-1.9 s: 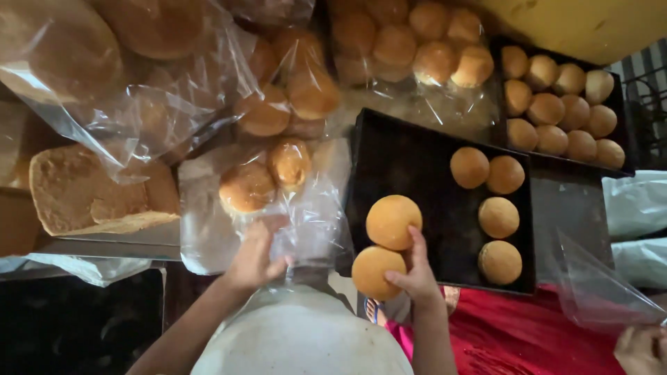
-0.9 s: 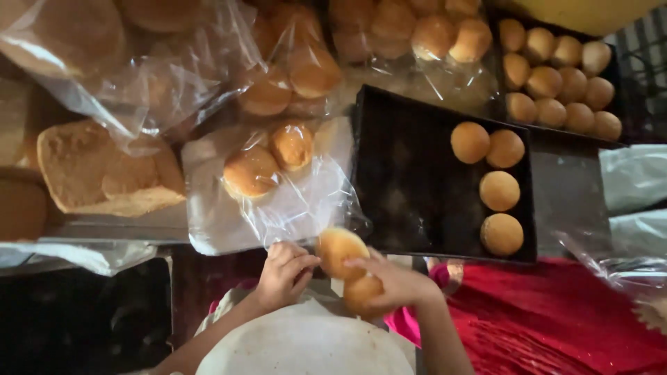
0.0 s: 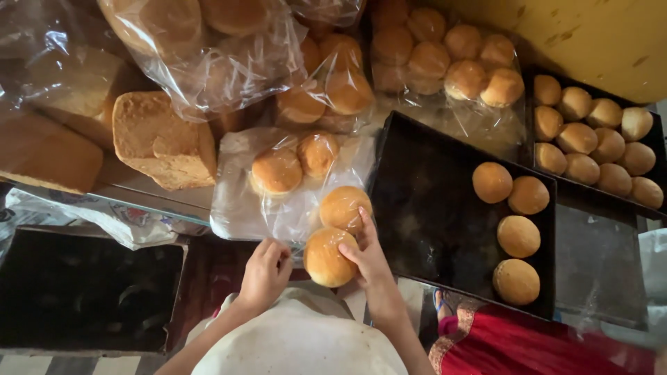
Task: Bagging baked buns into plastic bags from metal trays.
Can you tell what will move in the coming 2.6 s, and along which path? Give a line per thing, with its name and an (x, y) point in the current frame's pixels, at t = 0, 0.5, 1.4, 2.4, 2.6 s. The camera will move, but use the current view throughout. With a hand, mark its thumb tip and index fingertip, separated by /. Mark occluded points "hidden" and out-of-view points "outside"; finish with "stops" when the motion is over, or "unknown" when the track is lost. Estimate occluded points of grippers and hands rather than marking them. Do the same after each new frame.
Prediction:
pair of round buns: (339, 233) (311, 210) (305, 209) (309, 210) (305, 201)
clear plastic bag with buns: (310, 191) (303, 197) (296, 197) (307, 200) (302, 197)
left hand: (289, 260)/(287, 254) (308, 278)/(307, 271) (358, 207)/(357, 205) (295, 265)/(290, 266) (303, 271)/(295, 271)
right hand: (340, 248)/(358, 208) (305, 222)/(325, 197) (306, 232)/(320, 204) (289, 249)/(289, 222) (279, 236)/(283, 205)

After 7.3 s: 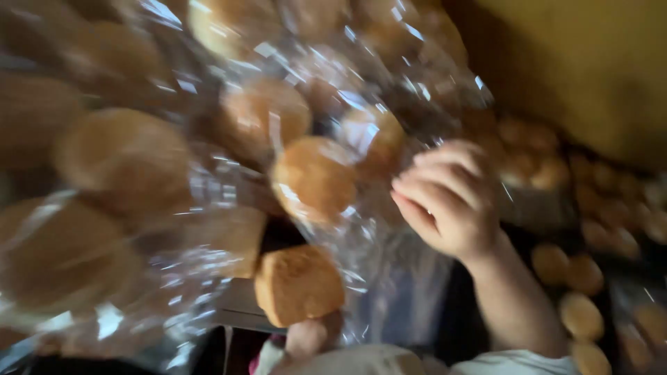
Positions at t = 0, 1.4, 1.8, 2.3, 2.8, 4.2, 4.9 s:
clear plastic bag: hidden (416, 298) (416, 298) (417, 301) (421, 304) (429, 313) (429, 313)
right hand: (396, 187)/(402, 185) (426, 318)/(424, 301) (418, 337)/(413, 309) (430, 332)/(424, 308) (448, 329)/(428, 314) (437, 339)/(433, 330) (433, 340)/(429, 332)

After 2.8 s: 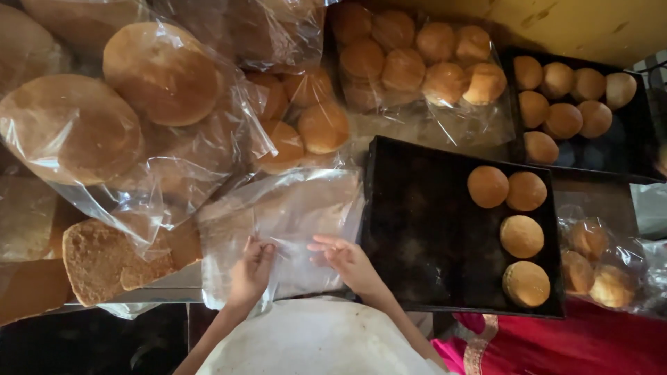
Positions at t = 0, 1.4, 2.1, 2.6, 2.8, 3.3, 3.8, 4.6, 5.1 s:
left hand: (270, 247)/(275, 250) (284, 256)/(286, 249) (281, 260)/(280, 257) (299, 266)/(283, 265) (297, 262)/(278, 263) (266, 245)/(257, 244) (287, 246)/(287, 240) (306, 250)/(298, 244) (259, 224)/(252, 231)
right hand: (330, 249)/(318, 238) (321, 261)/(315, 253) (316, 263)/(312, 255) (303, 263)/(301, 253) (312, 253)/(310, 250) (351, 231)/(357, 233) (344, 258)/(351, 253) (306, 251)/(307, 242) (346, 232)/(350, 229)

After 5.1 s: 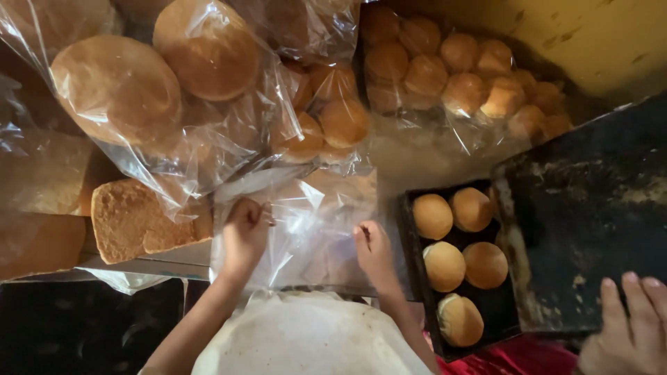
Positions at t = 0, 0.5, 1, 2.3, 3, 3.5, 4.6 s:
clear plastic bag: (304, 227) (305, 228) (303, 221) (333, 208) (309, 208) (307, 205) (294, 207)
pair of round buns: (452, 293) (452, 293) (452, 293) (452, 293) (452, 293) (433, 295) (435, 289)
left hand: (271, 214)/(263, 220) (280, 220)/(273, 223) (335, 237)/(326, 233) (327, 284)/(333, 274) (311, 281)/(306, 272) (319, 273)/(313, 268) (322, 276)/(323, 270)
right hand: (354, 230)/(358, 227) (354, 227)/(359, 213) (326, 243)/(320, 235) (363, 216)/(352, 211) (331, 286)/(325, 267) (449, 303)/(454, 303) (452, 311)/(442, 277)

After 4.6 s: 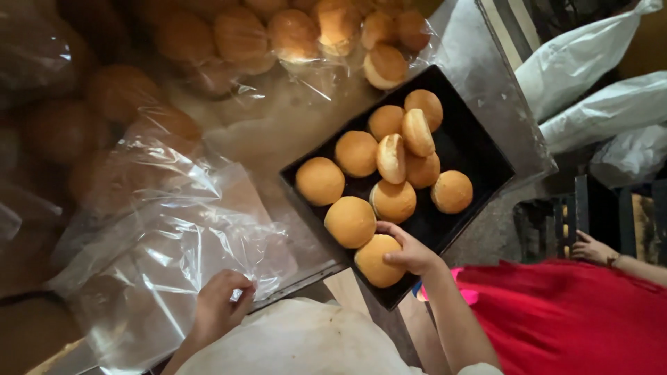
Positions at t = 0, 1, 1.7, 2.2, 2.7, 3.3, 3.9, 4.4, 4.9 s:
clear plastic bag: (182, 240) (143, 264) (167, 239) (212, 236) (220, 250) (189, 276) (181, 274) (215, 266) (242, 255)
pair of round buns: (365, 242) (307, 269) (213, 217) (240, 199) (211, 217) (187, 268) (163, 268) (195, 253) (195, 253)
round golden bun: (393, 200) (393, 200) (393, 200) (393, 200) (393, 200) (393, 200) (393, 200) (393, 200) (370, 196)
left hand: (251, 290)/(247, 284) (267, 259)/(271, 246) (270, 287)/(287, 264) (250, 287)/(251, 281) (269, 306)/(277, 297) (265, 302)/(273, 290) (276, 309)/(287, 294) (231, 279)/(227, 244) (241, 274)/(238, 249)
right hand: (386, 255)/(370, 225) (340, 290)/(299, 256) (236, 237)/(239, 177) (265, 204)/(278, 160) (220, 233)/(236, 179) (240, 277)/(218, 240) (191, 305)/(169, 274) (325, 237)/(323, 232) (389, 189)/(389, 184)

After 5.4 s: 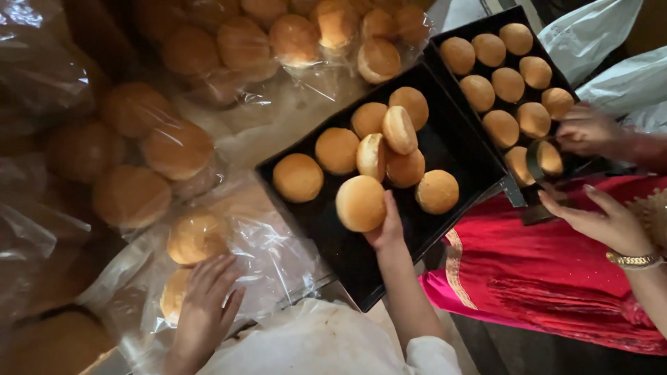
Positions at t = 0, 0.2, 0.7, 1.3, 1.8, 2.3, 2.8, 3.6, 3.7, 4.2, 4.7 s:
clear plastic bag: (235, 266) (232, 266) (230, 264) (199, 280) (199, 280) (199, 280) (198, 263) (159, 267) (156, 263) (119, 282) (133, 313)
round golden bun: (361, 203) (367, 199) (367, 189) (311, 217) (292, 252) (301, 199) (330, 235) (255, 225) (251, 224) (227, 227) (228, 240)
round golden bun: (371, 155) (371, 155) (373, 145) (328, 239) (352, 272) (331, 246) (374, 269) (300, 262) (295, 263) (295, 253) (294, 251)
left hand: (242, 289)/(239, 267) (241, 288)/(235, 265) (235, 289)/(230, 268) (259, 215)/(274, 194) (284, 237)/(278, 215) (303, 175)/(302, 151) (270, 282)/(256, 267) (278, 302)/(270, 277) (260, 304)/(252, 287) (250, 317)/(248, 311) (267, 309)/(259, 302)
right hand: (388, 191)/(374, 182) (394, 185)/(374, 178) (394, 177)/(388, 157) (323, 255)/(320, 231) (370, 260)/(343, 208) (341, 233)/(327, 176) (374, 260)/(351, 215) (281, 251)/(285, 209) (276, 248)/(283, 208) (268, 236)/(265, 202) (264, 235)/(248, 202)

